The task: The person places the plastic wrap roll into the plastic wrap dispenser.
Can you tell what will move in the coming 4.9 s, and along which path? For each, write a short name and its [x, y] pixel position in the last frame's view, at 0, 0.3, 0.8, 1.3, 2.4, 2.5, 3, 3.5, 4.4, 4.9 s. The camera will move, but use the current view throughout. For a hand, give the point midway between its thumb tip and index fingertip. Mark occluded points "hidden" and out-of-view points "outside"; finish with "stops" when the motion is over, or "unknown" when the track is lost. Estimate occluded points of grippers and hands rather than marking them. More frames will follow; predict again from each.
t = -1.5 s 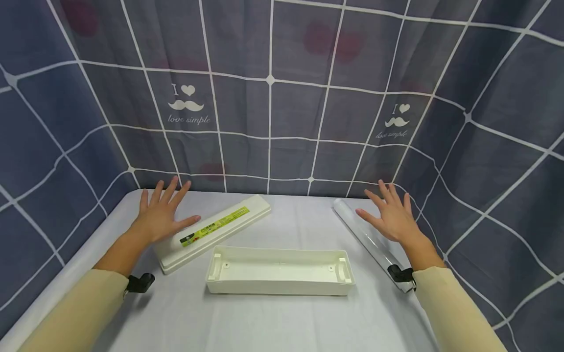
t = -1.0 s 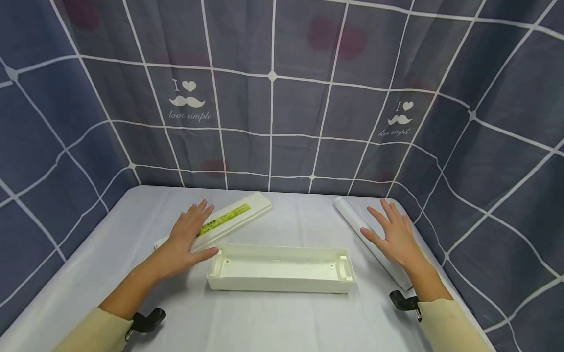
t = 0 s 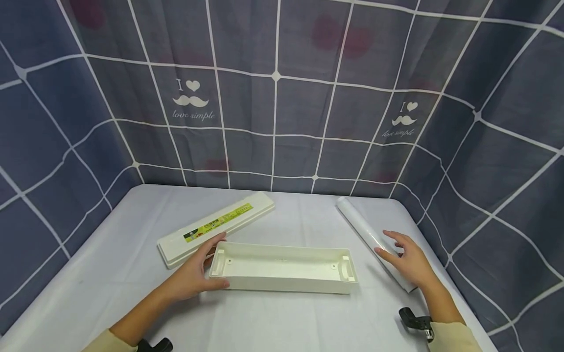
white plastic wrap roll: [374, 242] [374, 242] [374, 242] [374, 242] [374, 242] [374, 242] [374, 241] [372, 240] [364, 235] [358, 230]
right hand: [381, 243] [381, 247] [382, 254] [383, 256] [384, 257] [385, 257] [386, 257] [385, 256] [377, 248] [371, 243]

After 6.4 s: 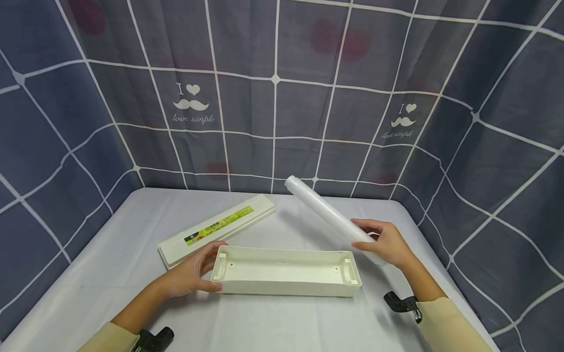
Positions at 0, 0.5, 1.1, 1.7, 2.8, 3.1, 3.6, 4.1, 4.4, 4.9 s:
white plastic wrap roll: [335, 220] [324, 220] [312, 223] [303, 229] [290, 249] [288, 253] [285, 260] [284, 261] [284, 264] [285, 267]
right hand: [352, 235] [343, 236] [335, 241] [330, 245] [323, 259] [322, 262] [318, 265] [317, 269] stops

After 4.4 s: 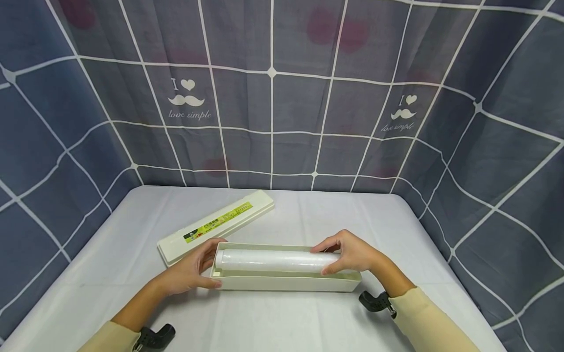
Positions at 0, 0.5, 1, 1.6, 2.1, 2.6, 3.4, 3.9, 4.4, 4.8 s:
right hand: [315, 267] [314, 269] [314, 269] [314, 269] [314, 268] [313, 269] [318, 267] [328, 258] [344, 252] [351, 253]

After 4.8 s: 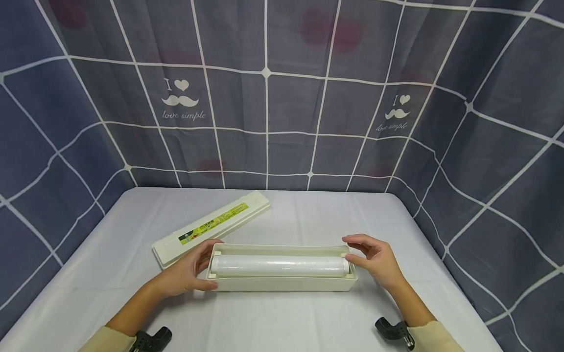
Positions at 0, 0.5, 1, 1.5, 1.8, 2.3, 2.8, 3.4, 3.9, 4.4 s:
left hand: [216, 268] [216, 267] [216, 267] [209, 266] [203, 269] [190, 266] [177, 262] [165, 254] stops
right hand: [347, 252] [348, 256] [345, 264] stops

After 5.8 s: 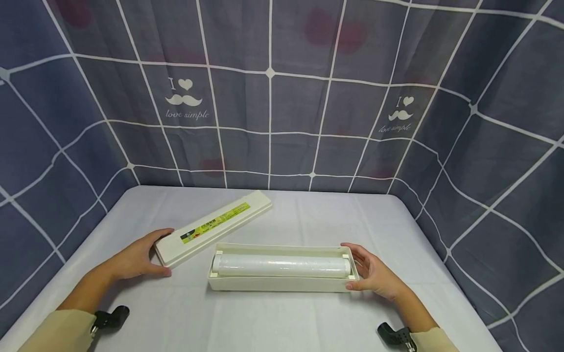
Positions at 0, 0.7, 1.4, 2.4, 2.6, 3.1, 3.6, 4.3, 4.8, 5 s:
white dispenser lid with green label: [215, 226] [215, 225] [216, 225] [217, 221] [218, 221] [222, 219] [224, 211] [242, 208] [257, 215] [262, 219]
left hand: [167, 253] [168, 254] [169, 252] [169, 246] [170, 245] [174, 244] [174, 238] [186, 237] [197, 242] [202, 245]

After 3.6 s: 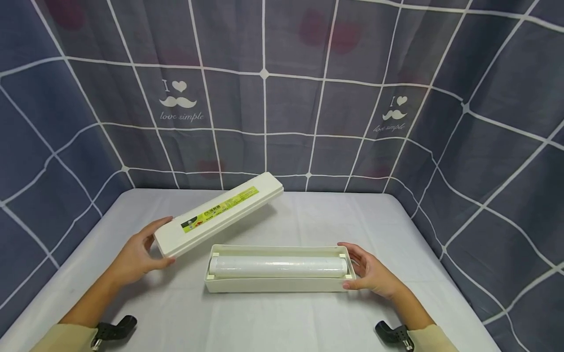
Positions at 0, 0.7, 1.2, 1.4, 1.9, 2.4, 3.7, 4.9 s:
white dispenser lid with green label: [220, 212] [237, 209] [253, 216] [258, 220] [268, 231] [274, 238] [279, 257] [281, 251]
left hand: [170, 241] [181, 239] [193, 244] [198, 247] [206, 255] [209, 260] [213, 268] [215, 255]
right hand: [340, 267] [340, 267] [341, 266] [341, 266] [343, 263] [345, 246] [339, 249] [341, 250]

